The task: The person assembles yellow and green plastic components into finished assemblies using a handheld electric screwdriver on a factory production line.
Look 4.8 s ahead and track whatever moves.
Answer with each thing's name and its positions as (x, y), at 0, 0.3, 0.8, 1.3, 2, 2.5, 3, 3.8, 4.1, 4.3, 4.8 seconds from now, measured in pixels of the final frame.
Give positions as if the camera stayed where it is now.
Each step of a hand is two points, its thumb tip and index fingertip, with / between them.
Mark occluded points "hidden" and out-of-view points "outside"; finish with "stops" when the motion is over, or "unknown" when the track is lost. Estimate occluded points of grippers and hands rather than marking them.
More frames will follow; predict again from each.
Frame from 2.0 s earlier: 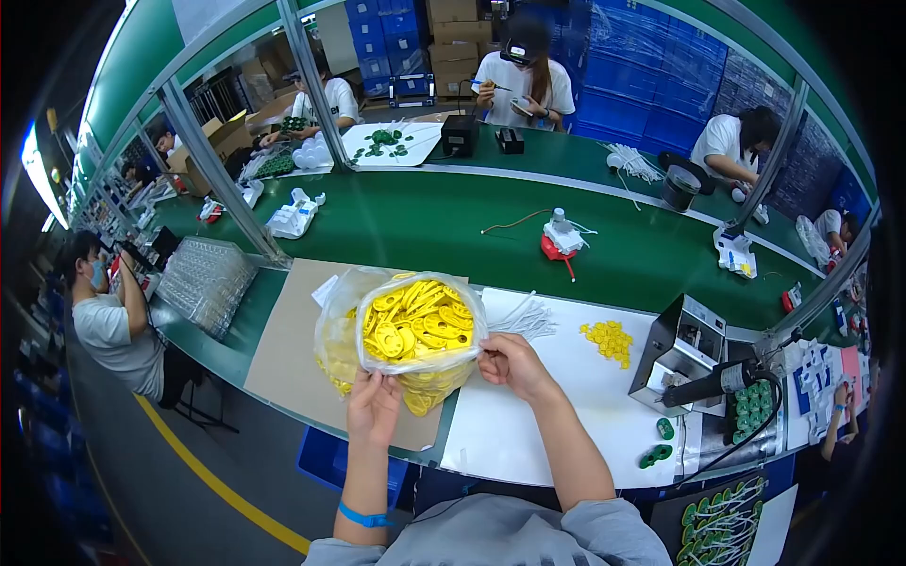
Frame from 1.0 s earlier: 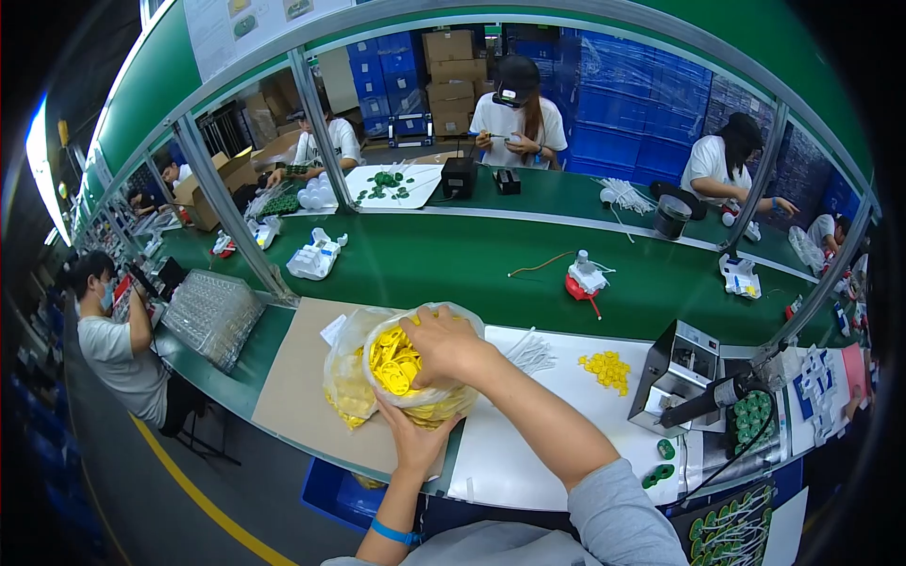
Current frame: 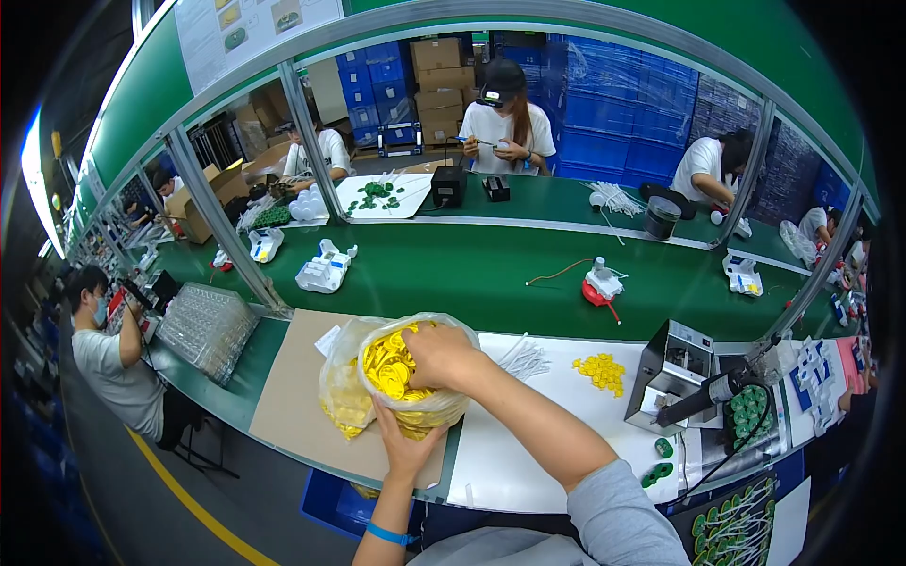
clear plastic bag of yellow parts: (418, 375) (387, 380) (347, 365) (347, 352) (338, 342) (322, 343) (305, 352) (284, 354) stops
handful of yellow oval parts: hidden hidden (362, 346) (361, 305) (401, 387) (396, 420) stops
left hand: (445, 426)/(376, 394) (414, 437)/(342, 400) (367, 415)/(307, 379) (361, 392)/(313, 361) (345, 378)/(303, 350) (325, 379)/(283, 350) (304, 394)/(260, 363) (280, 400)/(236, 363) (275, 398)/(233, 363) stops
right hand: (417, 393)/(406, 340) (377, 398)/(366, 345) (331, 367)/(324, 329) (327, 315)/(333, 291) (362, 382)/(371, 359) (322, 365)/(332, 358) (261, 355)/(259, 334) (252, 364)/(250, 319) (238, 364)/(235, 332) (236, 359)/(237, 328) (232, 354)/(234, 330)

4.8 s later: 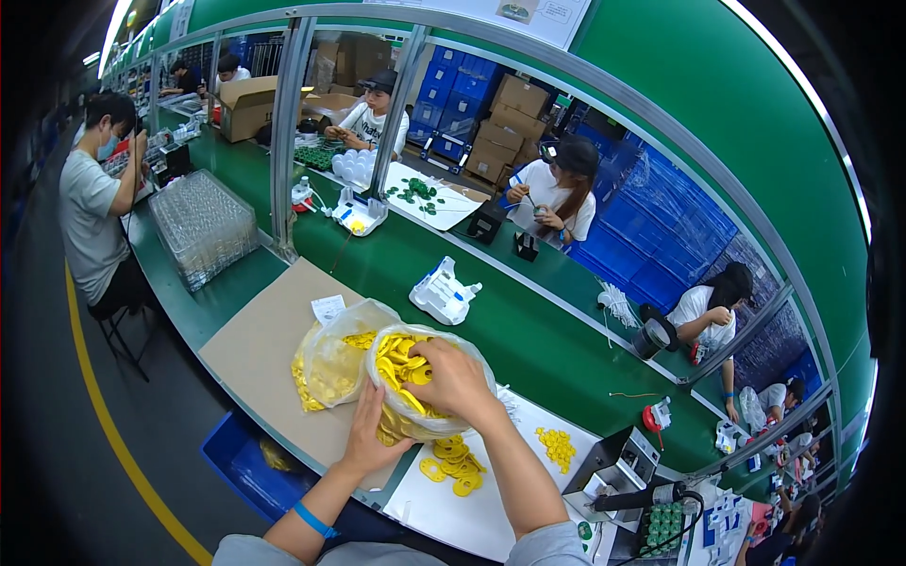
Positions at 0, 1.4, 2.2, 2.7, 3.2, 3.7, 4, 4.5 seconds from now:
clear plastic bag of yellow parts: (422, 382) (443, 362) (438, 339) stops
handful of yellow oval parts: (415, 369) (463, 422) hidden hidden hidden hidden hidden hidden
yellow oval plastic housing: hidden hidden hidden hidden hidden (461, 445) (471, 441) (493, 422)
left hand: (412, 441)/(380, 385) (426, 417)/(401, 378) (465, 458)/(460, 414) (461, 452)/(465, 429) (446, 464)/(459, 456) (432, 440)/(442, 432) (440, 446)/(448, 432) (493, 432)/(496, 416)
right hand: (410, 387)/(417, 354) (454, 433)/(470, 416) (481, 415)/(476, 399) (477, 425)/(470, 409) (457, 427)/(451, 412) (464, 448)/(476, 439) (461, 451)/(478, 435) (503, 440)/(512, 415)

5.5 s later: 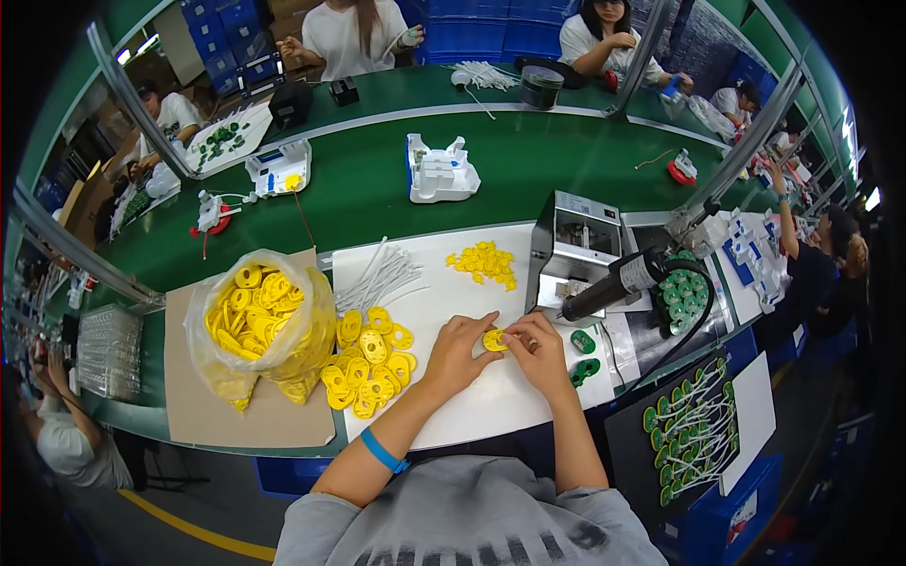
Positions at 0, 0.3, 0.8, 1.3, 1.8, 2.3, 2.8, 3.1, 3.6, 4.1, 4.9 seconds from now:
green oval circuit board: hidden hidden hidden (574, 356) (510, 354) (501, 358) (500, 360) (499, 361) (495, 359) (506, 345) (508, 336)
left hand: (496, 356)/(496, 314) (507, 355)/(511, 317) (496, 361)/(501, 327) (491, 361)/(498, 326) (496, 361)/(502, 322) (501, 374)/(507, 331) (487, 355)/(496, 349) (486, 355)/(494, 348) (484, 354)/(492, 347) (496, 343)/(503, 334) (498, 339)/(505, 330)
right hand: (506, 338)/(510, 334) (515, 342)/(520, 339) (531, 357)/(545, 363) (587, 341)/(597, 350) (522, 351)/(526, 349) (509, 352)/(507, 352) (512, 349)/(508, 348) (510, 350)/(506, 350) (506, 348)/(507, 344) (517, 335)/(512, 336) (517, 333)/(515, 326)

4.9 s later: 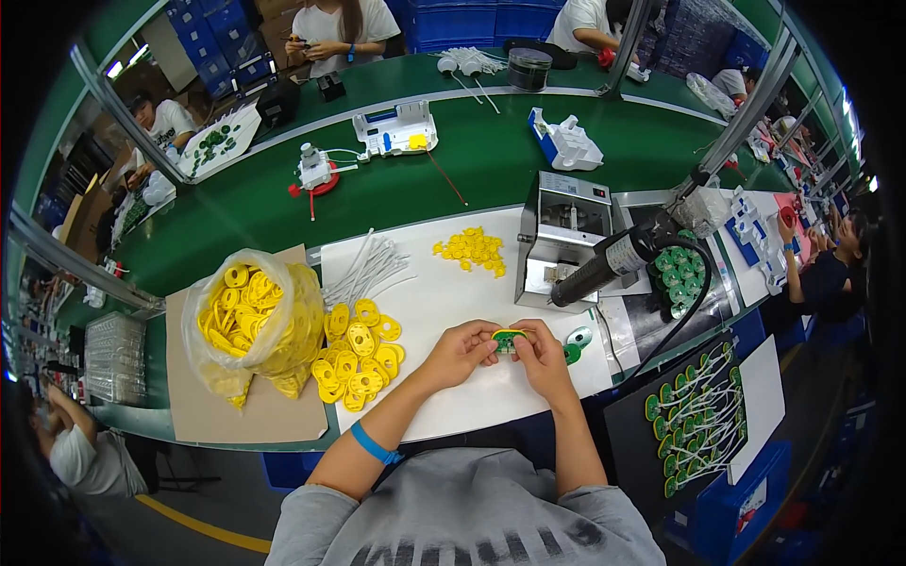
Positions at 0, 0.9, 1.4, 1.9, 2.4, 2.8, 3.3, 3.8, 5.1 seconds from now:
yellow oval plastic housing: (507, 335) (512, 333) (512, 329) (519, 333) (523, 323) (527, 317) (531, 312) (533, 310) (563, 301)
green oval circuit board: (505, 341) (515, 337) (513, 335) (519, 338) (523, 330) (527, 321) (531, 317) (533, 315) (564, 299)
left hand: (495, 345)/(502, 334) (501, 339)/(505, 333) (505, 336)/(509, 330) (513, 337)/(517, 331) (515, 321)/(515, 327) (517, 313)/(520, 314) (525, 315)/(526, 313) (526, 312)/(526, 311) (564, 309)/(562, 294)
right hand: (515, 338)/(512, 329) (537, 326)/(516, 327) (525, 329)/(518, 324) (526, 326)/(523, 331) (535, 317)/(525, 319) (541, 313)/(529, 311) (541, 311)/(535, 311) (542, 310)/(537, 309) (634, 262)/(643, 243)

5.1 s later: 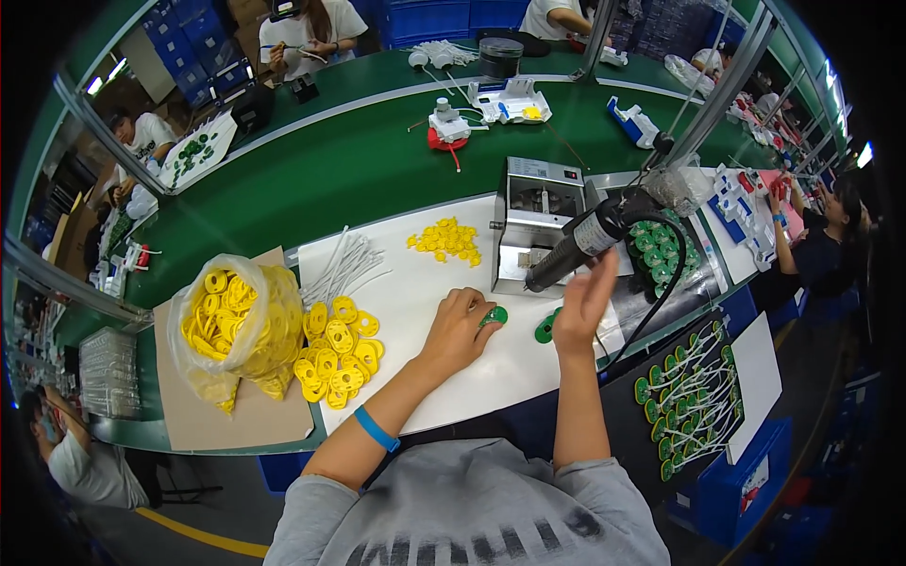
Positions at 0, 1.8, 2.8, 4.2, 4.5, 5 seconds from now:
yellow oval plastic housing: (494, 317) hidden (472, 311) hidden hidden (449, 320)
green oval circuit board: (495, 314) hidden (474, 309) (452, 310) stops
black electric screwdriver: (578, 245) hidden (544, 265) (514, 269) (491, 264) (553, 261)

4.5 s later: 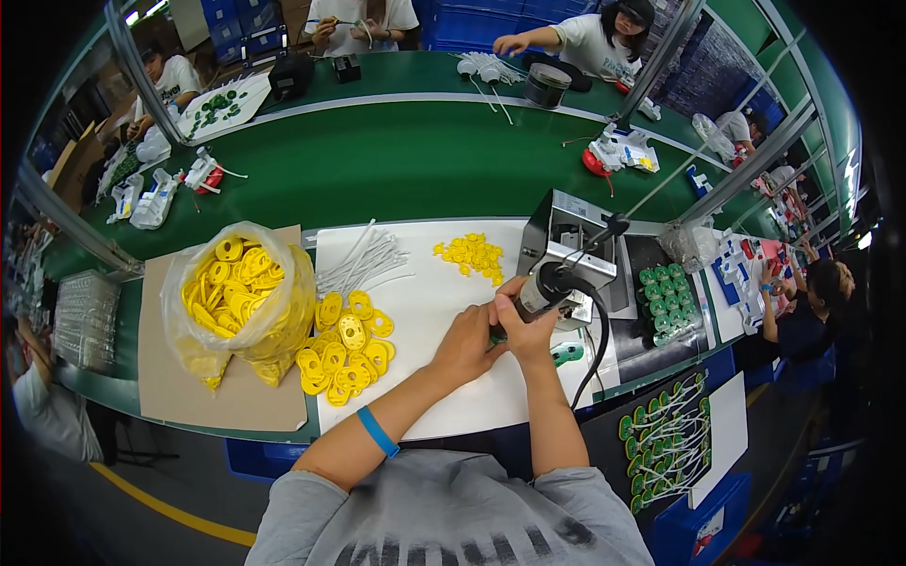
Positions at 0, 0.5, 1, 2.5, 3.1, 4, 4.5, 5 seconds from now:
yellow oval plastic housing: hidden (499, 343) (433, 383) (462, 307) (479, 314) (497, 342) (490, 338) (623, 442)
green oval circuit board: (497, 334) (500, 340) (424, 381) (466, 306) (481, 316) (503, 338) (485, 336) (621, 447)
black electric screwdriver: (537, 294) (593, 301) (603, 301) stops
white wire: hidden hidden hidden hidden hidden (513, 348) (478, 359) (664, 453)
left hand: (505, 348)/(500, 318) (498, 352)/(498, 329) (411, 400)/(446, 377) (462, 315)/(471, 292) (478, 328)/(488, 299) (493, 326)/(514, 325) (481, 324)/(495, 320) (585, 430)/(592, 411)
right hand: (498, 296)/(506, 300) (531, 306)/(556, 287) (460, 328)/(465, 318) (478, 320)/(483, 310) (489, 323)/(489, 323) (524, 329)/(516, 347) (564, 354)/(532, 364) (625, 457)/(625, 438)

